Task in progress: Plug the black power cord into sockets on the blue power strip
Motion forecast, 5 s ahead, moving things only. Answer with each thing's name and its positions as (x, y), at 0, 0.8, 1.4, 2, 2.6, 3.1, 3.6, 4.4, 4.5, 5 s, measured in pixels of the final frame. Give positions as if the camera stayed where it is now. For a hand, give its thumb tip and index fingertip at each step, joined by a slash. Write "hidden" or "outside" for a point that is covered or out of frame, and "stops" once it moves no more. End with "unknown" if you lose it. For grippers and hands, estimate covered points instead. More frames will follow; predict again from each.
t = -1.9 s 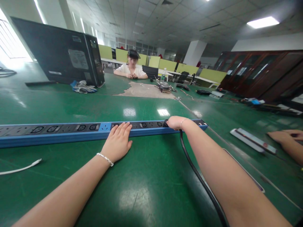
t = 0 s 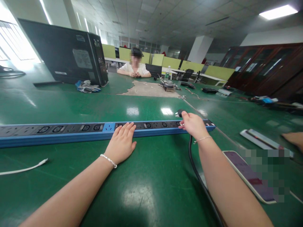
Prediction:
black power cord with plug: (194, 168) (165, 176) (158, 175) (155, 174) (151, 174) (149, 174) (150, 176) (148, 178) (147, 177) (145, 174)
left hand: (135, 141)/(136, 127) (133, 137)/(133, 123) (132, 137)/(133, 123) (133, 137)/(133, 124) (132, 138)/(134, 124) (132, 138)/(134, 124) (132, 137)/(133, 123) (133, 138)/(137, 123) (133, 139)/(138, 122) (141, 127)/(140, 127)
right hand: (183, 113)/(180, 121) (149, 123)/(151, 135) (143, 121)/(145, 131) (137, 121)/(142, 127) (137, 122)/(143, 127) (137, 125)/(140, 127) (137, 128)/(138, 128) (136, 125)/(140, 131) (136, 124)/(140, 135) (149, 128)/(149, 131)

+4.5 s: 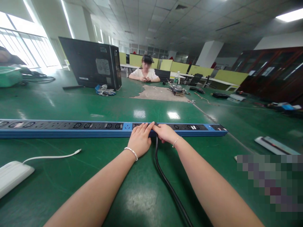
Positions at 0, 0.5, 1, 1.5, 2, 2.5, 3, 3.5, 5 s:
black power cord with plug: (161, 173) (159, 170) (161, 175) (164, 179) (164, 178) (163, 178) (162, 175) (139, 169) (123, 173)
left hand: (149, 138)/(153, 123) (157, 127)/(155, 127) (161, 125)/(158, 124) (161, 127)/(157, 124) (161, 126)/(159, 124) (160, 126)/(156, 122) (158, 124)/(155, 122) (138, 106)/(131, 107) (129, 121)/(123, 122)
right hand: (152, 125)/(154, 135) (162, 129)/(162, 132) (164, 128)/(161, 124) stops

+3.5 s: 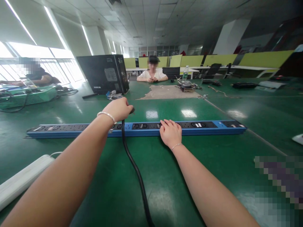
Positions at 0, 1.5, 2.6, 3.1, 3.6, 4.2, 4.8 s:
black power cord with plug: (135, 166) (123, 169) (127, 174) stops
left hand: (132, 107)/(128, 109) (128, 122)/(124, 123) (131, 124)/(127, 123) stops

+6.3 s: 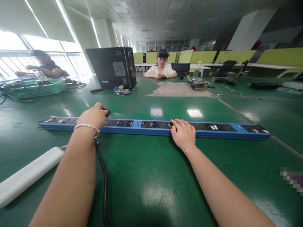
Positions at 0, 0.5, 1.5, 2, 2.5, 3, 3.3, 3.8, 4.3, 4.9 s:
left hand: (106, 111)/(104, 112) (108, 117)/(107, 118) (113, 119)/(111, 120) (113, 120)/(111, 119) (113, 121)/(111, 120) (113, 120)/(112, 119) (114, 121)/(113, 119) (114, 120)/(112, 120) (113, 119)/(110, 120) (112, 119)/(109, 120)

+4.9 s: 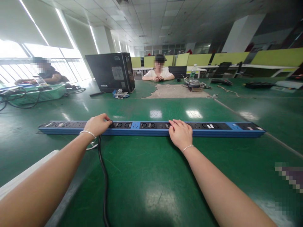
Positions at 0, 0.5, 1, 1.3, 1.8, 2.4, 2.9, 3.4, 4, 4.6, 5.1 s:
black power cord with plug: (105, 172) (104, 171) (106, 165) (109, 180) (108, 176) (106, 161) (93, 163) (120, 161) (123, 158) (127, 165) (128, 167)
left hand: (112, 122)/(109, 123) (112, 122)/(109, 123) (110, 97)/(105, 98) (115, 127)/(113, 128) (116, 136)/(116, 138) (115, 134)/(115, 136) (96, 125)/(95, 127) (128, 126)/(127, 129) (131, 122)/(128, 126) (138, 123)/(135, 123) (136, 123)/(138, 124)
right hand: (172, 127)/(169, 122) (172, 127)/(169, 122) (172, 127)/(169, 122) (174, 127)/(170, 122) (175, 126)/(171, 122) (178, 126)/(174, 124) stops

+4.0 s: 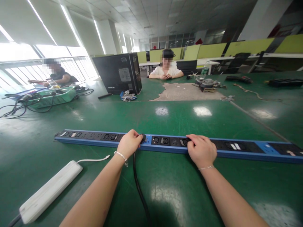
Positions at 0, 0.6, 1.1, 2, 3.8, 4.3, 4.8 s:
black power cord with plug: (135, 177) (139, 183) (141, 186) (140, 185) hidden (158, 216) (158, 220)
left hand: (142, 135)/(139, 139) (149, 136)/(145, 135) (147, 137)/(148, 136) (147, 136)/(148, 135) (143, 152)/(144, 138) (144, 154)/(143, 139) (146, 157)/(145, 141)

